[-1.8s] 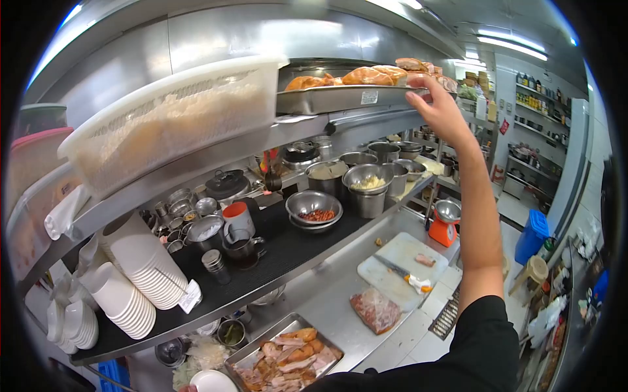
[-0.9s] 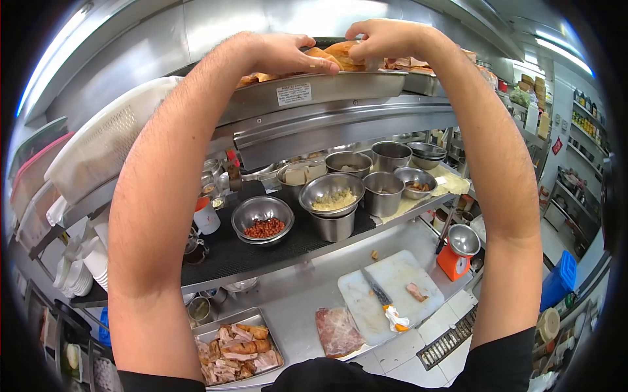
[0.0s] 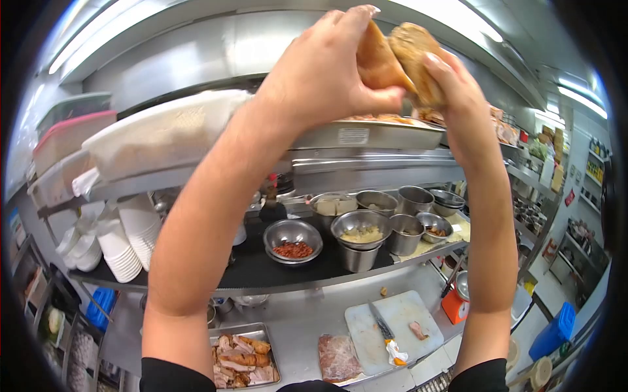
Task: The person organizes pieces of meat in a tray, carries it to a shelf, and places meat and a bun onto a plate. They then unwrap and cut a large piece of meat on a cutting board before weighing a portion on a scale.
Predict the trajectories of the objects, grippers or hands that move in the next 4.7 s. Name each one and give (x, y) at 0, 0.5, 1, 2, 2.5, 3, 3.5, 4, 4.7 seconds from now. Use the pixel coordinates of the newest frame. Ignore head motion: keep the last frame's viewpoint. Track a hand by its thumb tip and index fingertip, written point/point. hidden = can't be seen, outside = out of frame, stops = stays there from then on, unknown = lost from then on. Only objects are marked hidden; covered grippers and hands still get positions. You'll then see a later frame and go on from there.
browned pork belly chunk: (381, 61) (216, 352) (162, 349) hidden hidden hidden hidden hidden hidden
browned pork belly chunk: (418, 61) (255, 346) (172, 346) hidden hidden hidden hidden hidden hidden
left hand: (388, 94)/(365, 10) (185, 345)/(203, 341) (144, 339)/(154, 346) (116, 306)/(112, 288) (304, 110)/(309, 94) (377, 133)/(354, 123) (377, 136)/(362, 121) (379, 136)/(372, 117) (325, 122)/(279, 15)
right hand: (430, 59)/(418, 54) (225, 348)/(228, 327) (153, 349)/(155, 331) (189, 278)/(177, 246) (386, 117)/(399, 113) (395, 123)/(403, 115) (387, 123)/(403, 124) (398, 123)/(400, 122) (402, 110)/(401, 106)

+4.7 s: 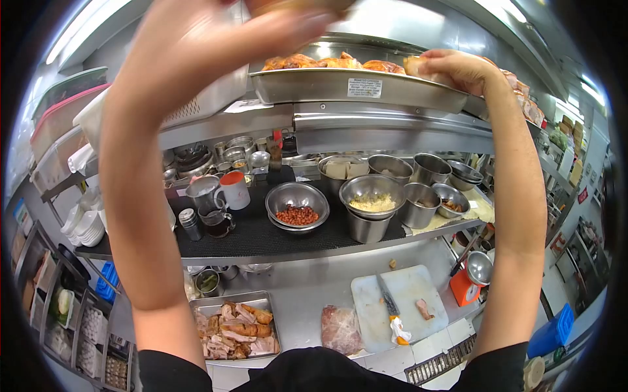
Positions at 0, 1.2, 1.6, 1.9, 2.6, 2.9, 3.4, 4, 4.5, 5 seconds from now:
browned pork belly chunk: (304, 8) (153, 331) (157, 329) (159, 323) hidden hidden hidden hidden hidden hidden
browned pork belly chunk: (417, 67) (160, 327) (156, 324) (162, 320) hidden hidden hidden hidden hidden hidden
labeled steel tray of roast chicken: (359, 86) (359, 86) (359, 86) (359, 86) (359, 86) (359, 86) (351, 84) (360, 86) (365, 93) (371, 98)
left hand: (315, 49)/outside (148, 326)/(158, 330) (150, 321)/(159, 327) (153, 319)/(155, 317) (157, 313)/(147, 294) (226, 228)/(217, 180) (358, 64)/(326, 73) (353, 84)/(320, 80) (338, 123)/(311, 90) (345, 120)/(316, 92)
right hand: (422, 66)/(421, 64) (158, 331)/(159, 309) (160, 332)/(152, 313) (166, 331)/(159, 309) (238, 243)/(222, 214) (373, 62)/(369, 55) (356, 80)/(356, 75) (354, 80)/(353, 74) (434, 79)/(445, 67) (438, 95)/(449, 87)

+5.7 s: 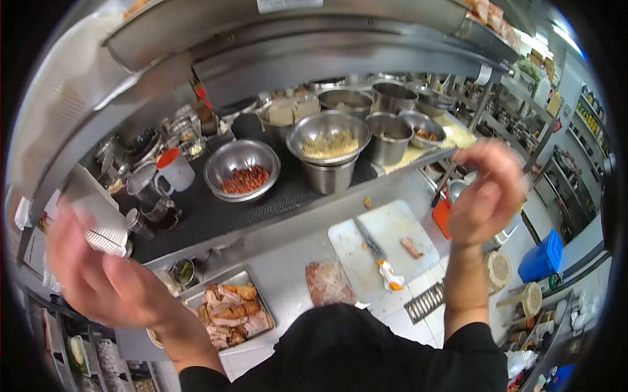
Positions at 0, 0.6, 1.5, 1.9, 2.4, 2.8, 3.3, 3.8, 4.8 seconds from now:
long knife with orange handle: (378, 255) (378, 255) (375, 251) (423, 253) (400, 275) (380, 274) (264, 313) (357, 266) (408, 273)
large block of frozen meat: (329, 284) (329, 284) (330, 287) (330, 285) (328, 284) (328, 284) (328, 284) (328, 284) (355, 265)
left hand: (120, 248)/(87, 216) (283, 323)/(272, 306) (326, 296)/(319, 290) (353, 273)/(344, 255) (402, 246)/(388, 232) (367, 252)/(363, 242) (209, 300)/(201, 299) (253, 295)/(239, 291) (356, 264)/(349, 252)
right hand: (472, 183)/(476, 147) (331, 293)/(332, 275) (379, 273)/(388, 264) (424, 268)/(430, 269) (411, 285)/(415, 287) (389, 286)/(392, 283) (288, 318)/(290, 307) (366, 284)/(371, 281) (417, 286)/(420, 292)

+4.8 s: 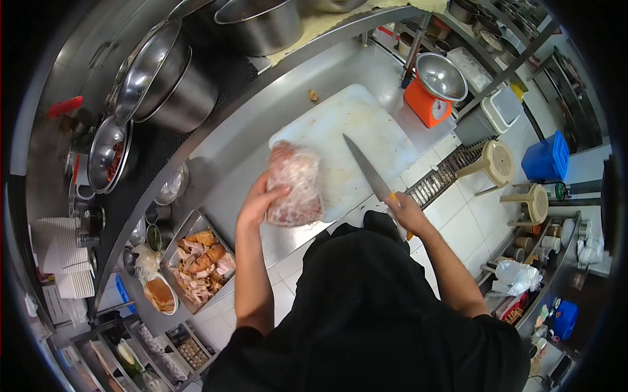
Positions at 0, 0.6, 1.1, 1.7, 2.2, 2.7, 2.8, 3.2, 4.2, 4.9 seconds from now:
long knife with orange handle: (376, 179) (359, 175) (340, 175) (335, 169) (337, 171) (339, 173) (339, 172) (333, 167) (329, 161) (336, 165)
large block of frozen meat: (294, 185) (333, 170) (331, 169) (332, 169) (330, 167) (331, 169) (331, 168) (330, 168) (328, 166) (331, 174)
left hand: (290, 188)/(285, 170) (330, 183)/(318, 152) (334, 194)/(315, 151) (336, 193)/(319, 153) (335, 198)/(316, 159) (333, 197)/(315, 159) (333, 196)/(314, 158) (333, 199)/(313, 158) (332, 200)/(311, 161) (348, 139)/(348, 118)
right hand: (386, 199)/(394, 203) (375, 200)/(387, 197) (358, 203)/(371, 199) (350, 199)/(363, 196) (350, 199)/(364, 195) (354, 204)/(366, 201) (354, 203)/(366, 200) (352, 196)/(360, 190) (351, 185)/(360, 176) (354, 182)/(356, 178)

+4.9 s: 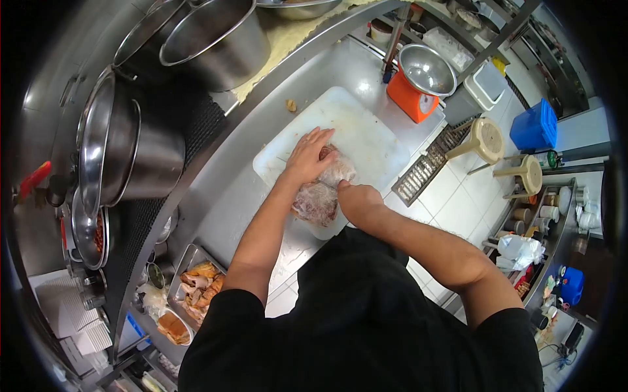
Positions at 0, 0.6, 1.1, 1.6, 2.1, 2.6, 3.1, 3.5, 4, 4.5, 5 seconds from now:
long knife with orange handle: (327, 183) (324, 183) (323, 184) (324, 185) (320, 184) (320, 184) (317, 183) stops
left hand: (335, 153)/(332, 129) (336, 157)/(334, 134) (338, 157)/(335, 135) (339, 162)/(337, 142) (331, 160)/(327, 138) (339, 159)/(332, 134) (333, 160)/(327, 135) (335, 160)/(329, 133) (327, 156)/(317, 129) (324, 155)/(316, 132) (330, 219)/(301, 189)
right hand: (348, 199)/(350, 193) (347, 203)/(355, 197) (347, 204)/(355, 198) (347, 204)/(354, 199) (335, 205)/(347, 200) (340, 205)/(352, 201) (336, 202)/(348, 199) (340, 207)/(348, 197) (346, 205)/(347, 188) stops

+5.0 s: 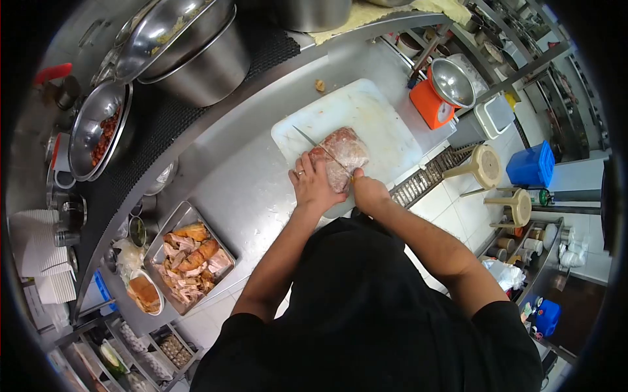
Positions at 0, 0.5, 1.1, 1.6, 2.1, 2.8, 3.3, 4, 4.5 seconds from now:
long knife with orange handle: (332, 158) (338, 166) (361, 185) (384, 160) (362, 170) (351, 163) (349, 160) stops
large block of frozen meat: (334, 159) (335, 160) (314, 163) (349, 166) stops
left hand: (342, 196)/(320, 161) (341, 195)/(319, 159) (332, 173)/(294, 146) (348, 194)/(319, 161) (351, 189)/(334, 155) (350, 188)/(334, 154) (353, 190)/(335, 155) (340, 151)/(330, 138) (361, 131)/(359, 112)
right hand: (360, 186)/(361, 179) (368, 199)/(369, 191) (396, 215)/(397, 208) (400, 192)/(409, 184) (385, 197)/(395, 192) (376, 186)/(386, 180) (377, 185)/(386, 177) (383, 180)/(382, 173) (380, 177)/(380, 172)

